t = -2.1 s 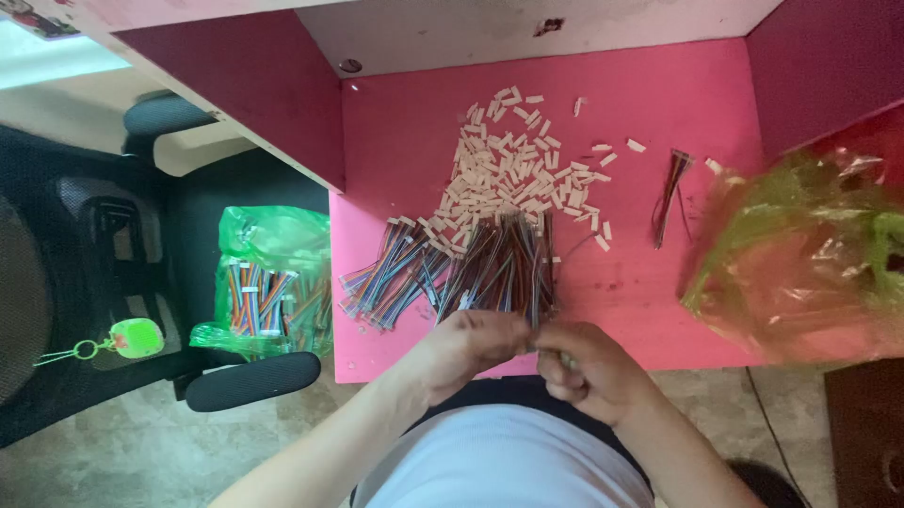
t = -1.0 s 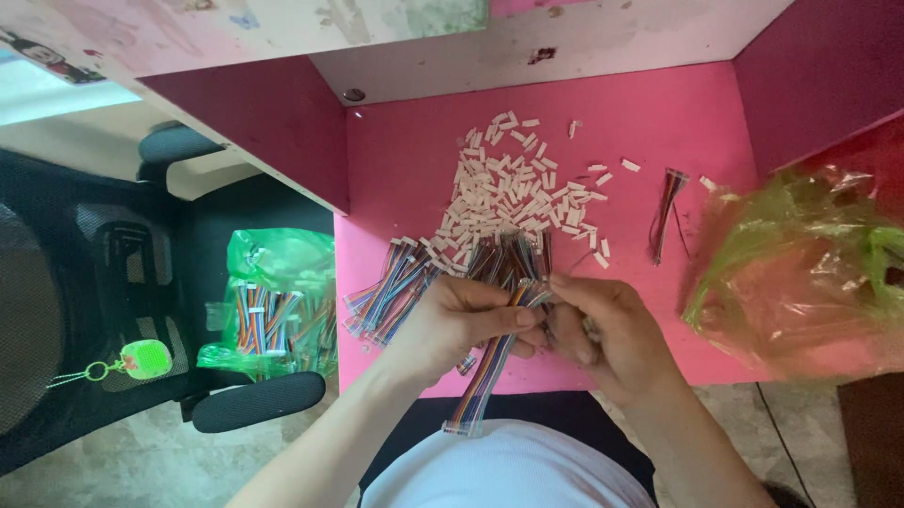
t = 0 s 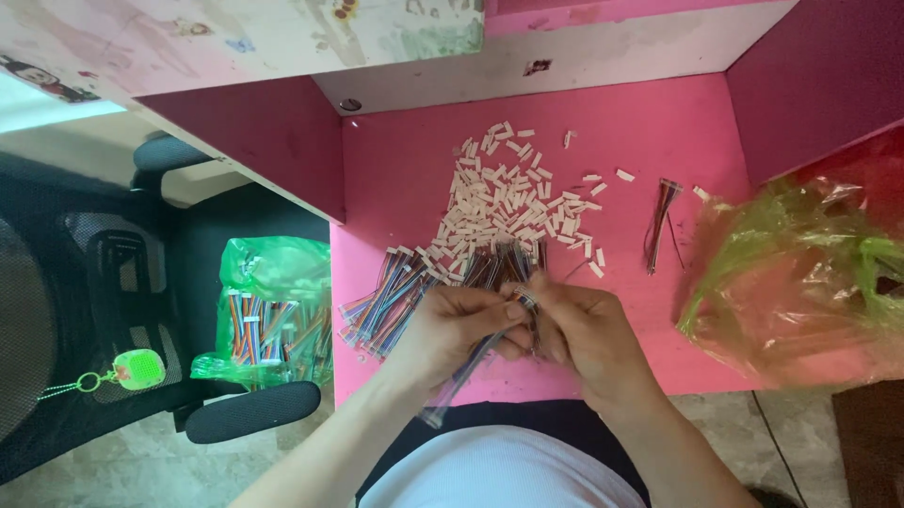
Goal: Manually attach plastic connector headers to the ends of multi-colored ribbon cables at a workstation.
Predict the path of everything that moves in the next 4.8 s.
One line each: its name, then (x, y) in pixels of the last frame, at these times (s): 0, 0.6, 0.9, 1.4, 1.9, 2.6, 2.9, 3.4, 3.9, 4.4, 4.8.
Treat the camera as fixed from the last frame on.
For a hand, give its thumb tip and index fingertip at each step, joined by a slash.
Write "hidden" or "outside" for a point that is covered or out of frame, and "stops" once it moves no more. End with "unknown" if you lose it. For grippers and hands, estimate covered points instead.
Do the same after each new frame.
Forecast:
multi-colored ribbon cable: (473, 360) (466, 379) (458, 381) (450, 373) (447, 369) (449, 365) (450, 366) (454, 372) (466, 354) (458, 346) (450, 349)
white plastic connector header: hidden (535, 329) (530, 348) (528, 348) (529, 344) (528, 337) (527, 336) (527, 330) (523, 341) stops
left hand: (513, 308)/(524, 323) (514, 351)/(524, 358) (512, 357)/(518, 368) (506, 356)/(507, 371) (505, 352)/(505, 367) (508, 347)/(506, 358) (509, 348)/(503, 360) (512, 342)/(513, 357) (502, 344)/(500, 358) (497, 339)/(490, 345) (499, 343)/(484, 343)
right hand: (546, 281)/(512, 295) (537, 336)/(523, 323) (542, 348)/(519, 336) (547, 344)/(527, 338) (545, 339)/(524, 334) (540, 336)/(524, 329) (534, 337)/(522, 330) (531, 336)/(523, 330) (528, 342)/(517, 338) stops

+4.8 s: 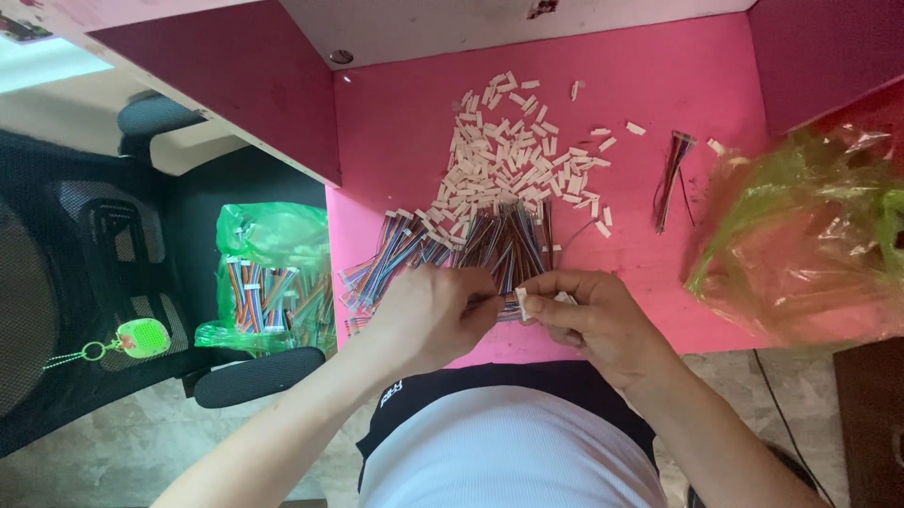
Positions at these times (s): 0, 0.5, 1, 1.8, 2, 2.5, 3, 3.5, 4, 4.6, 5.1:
multi-colored ribbon cable: (441, 313) (451, 315) (463, 324) (379, 260) (366, 246) (353, 235) stops
multi-colored ribbon cable: hidden hidden hidden hidden hidden (485, 271) (512, 235) (491, 239) (492, 250) (498, 318) (489, 329)
white plastic connector header: (523, 302) (520, 302) (527, 294) (404, 219) (398, 212) (380, 195) stops
left hand: (498, 306)/(483, 305) (501, 303)/(495, 319) (505, 294)/(508, 312) (401, 240)/(402, 248) (397, 247)/(388, 237) (485, 316)/(479, 329) (505, 268)/(502, 275) (507, 258)/(524, 265) (487, 226)/(507, 235) (531, 274)/(542, 276) (528, 286)/(536, 295)
right hand: (531, 302)/(522, 299) (524, 304)/(516, 298) (534, 296)/(526, 291) (555, 270)/(544, 276) (554, 267)/(543, 284) (499, 321)/(499, 343) (529, 301)/(523, 321) (523, 309)/(526, 326) (518, 322)/(524, 335) (564, 247)/(568, 291) (552, 235)/(551, 282)

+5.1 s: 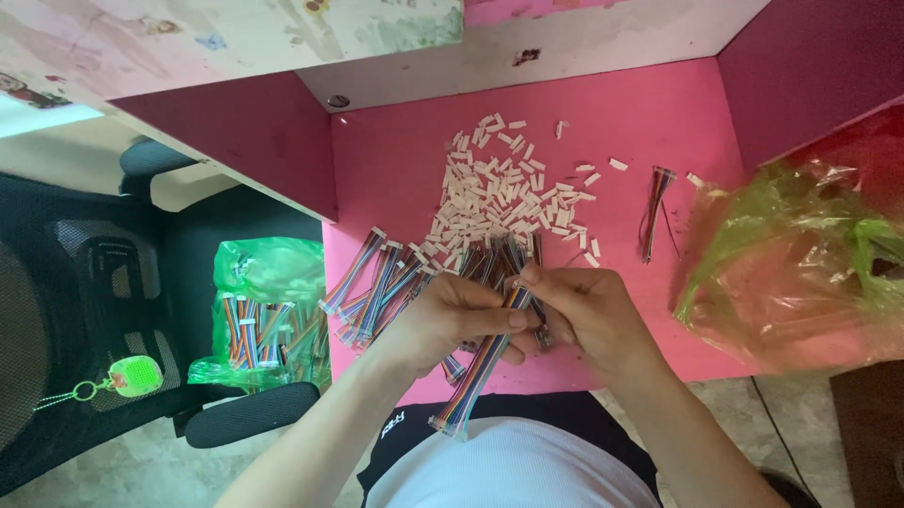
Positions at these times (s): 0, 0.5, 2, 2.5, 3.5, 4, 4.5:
multi-colored ribbon cable: (484, 358) (480, 372) (448, 414) (456, 401) (453, 385) (454, 378) (452, 376)
white plastic connector header: hidden hidden (527, 357) (535, 361) (531, 349) (526, 344) (533, 336)
left hand: (520, 316)/(528, 325) (516, 308)/(532, 318) (505, 367)/(509, 377) (509, 365)/(507, 380) (510, 358)/(503, 369) (509, 353)/(502, 364) (512, 339)/(510, 358)
right hand: (541, 268)/(542, 312) (542, 283)/(521, 294) (546, 349)/(527, 340) (552, 349)/(530, 338) (544, 341)/(528, 333) (538, 347)/(525, 334) (534, 335)/(527, 327)

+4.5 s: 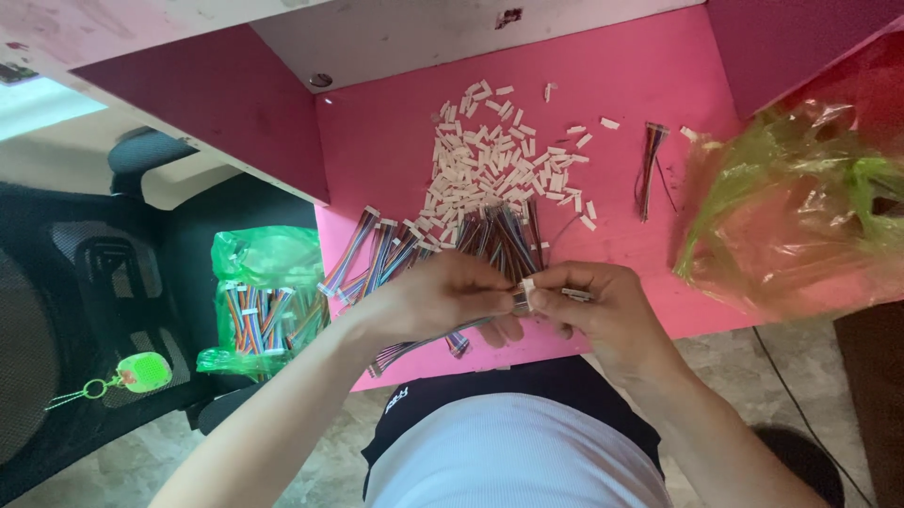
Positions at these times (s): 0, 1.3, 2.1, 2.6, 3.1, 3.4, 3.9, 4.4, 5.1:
multi-colored ribbon cable: (441, 330) (389, 286) (375, 266) stops
multi-colored ribbon cable: (456, 343) (456, 343) (448, 292) (472, 238) (414, 282) (445, 324) (437, 313) (443, 319) (416, 324)
white plastic connector header: (528, 292) (403, 241) (395, 232) (395, 232) hidden hidden hidden hidden hidden
left hand: (509, 303)/(509, 323) (413, 251)/(419, 250) (475, 283)/(473, 287) (506, 292)/(521, 289) (480, 234)/(499, 237) (521, 285)/(525, 294) (516, 283)/(521, 293) (515, 288)/(520, 300) (503, 302)/(515, 311)
right hand: (533, 299)/(526, 293) (480, 316)/(484, 324) (500, 326)/(505, 337) (510, 317)/(510, 321) (523, 328)/(511, 331) (531, 249)/(513, 266) (531, 256)/(513, 265) (530, 262)/(516, 266) (542, 283)/(526, 247)

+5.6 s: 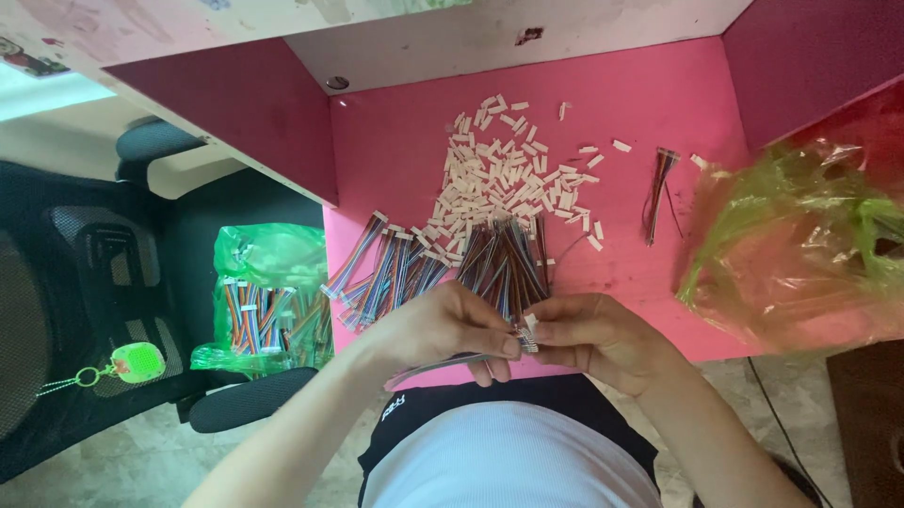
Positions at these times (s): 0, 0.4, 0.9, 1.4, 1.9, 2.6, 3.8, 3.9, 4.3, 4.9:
multi-colored ribbon cable: (452, 361) (446, 352) (447, 349) (449, 345) (448, 344) (455, 341) (475, 313) (475, 331) (404, 295) (404, 282)
multi-colored ribbon cable: (541, 255) (541, 255) (541, 255) (541, 255) (541, 255) (541, 255) (541, 255) (541, 255) (541, 255) (577, 257)
white plastic connector header: (531, 329) (534, 328) (535, 329) (534, 323) (531, 324) (521, 319) (523, 301) (516, 312) (414, 248) (402, 231)
left hand: (512, 339)/(515, 350) (512, 339)/(509, 353) (512, 339)/(507, 351) (513, 335)/(509, 345) (512, 335)/(505, 346) (510, 331)/(505, 343) (498, 314)/(495, 328) (497, 319)/(502, 336) (409, 260)/(417, 257) (518, 306)/(526, 299)
right hand: (546, 329)/(527, 323) (552, 326)/(530, 317) (550, 324)/(528, 315) (546, 323)/(529, 313) (540, 328)/(527, 318) (526, 328)/(519, 317) (527, 309)/(519, 301) (520, 321)/(513, 315) (563, 293)/(563, 295) (575, 300)/(564, 306)

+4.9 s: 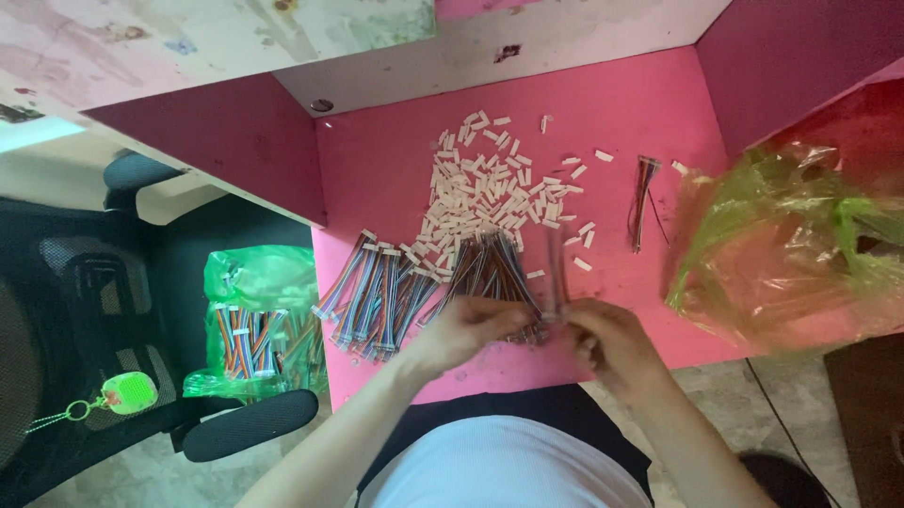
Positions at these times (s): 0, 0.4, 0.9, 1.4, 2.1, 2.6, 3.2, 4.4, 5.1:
multi-colored ribbon cable: (557, 275) (507, 258) (493, 258) (483, 293) (473, 373) (466, 368) (463, 373) (459, 377) (439, 381)
left hand: (511, 320)/(520, 312) (510, 301)/(541, 292) (524, 307)/(534, 312) (492, 286)/(512, 287) (523, 323)/(526, 332) (519, 313)/(529, 323) (519, 314)/(528, 326) (515, 311)/(526, 318) (499, 330)/(513, 335)
right hand: (569, 310)/(559, 317) (547, 320)/(530, 331) (528, 328)/(527, 350) (520, 352)/(513, 367) (544, 277)/(537, 309) (552, 279)/(535, 309) (548, 282)/(530, 318) (534, 284)/(508, 295) (543, 324)/(519, 297)

